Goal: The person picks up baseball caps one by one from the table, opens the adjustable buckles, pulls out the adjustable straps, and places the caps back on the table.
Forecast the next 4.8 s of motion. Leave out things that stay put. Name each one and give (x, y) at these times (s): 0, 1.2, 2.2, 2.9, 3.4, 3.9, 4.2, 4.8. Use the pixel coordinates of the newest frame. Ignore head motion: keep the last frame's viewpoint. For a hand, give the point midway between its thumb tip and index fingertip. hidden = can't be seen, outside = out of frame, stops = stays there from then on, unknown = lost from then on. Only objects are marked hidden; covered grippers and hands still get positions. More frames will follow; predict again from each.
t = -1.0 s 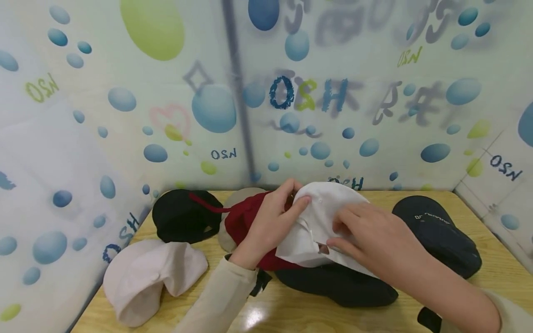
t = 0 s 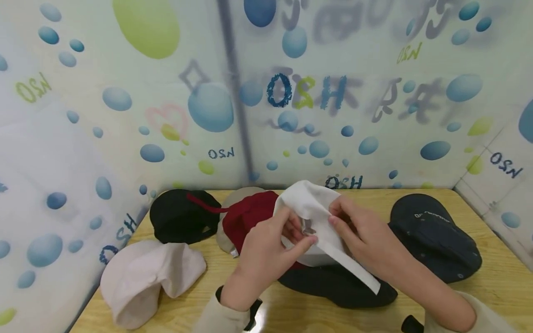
white baseball cap: (315, 220) (318, 225) (327, 222) stops
left hand: (304, 236) (317, 230) (314, 234) (313, 230) (319, 236) (306, 235) (292, 227) (307, 229)
right hand: (325, 220) (324, 233) (332, 229) (322, 231) (322, 232) (323, 237) (327, 236) (319, 233)

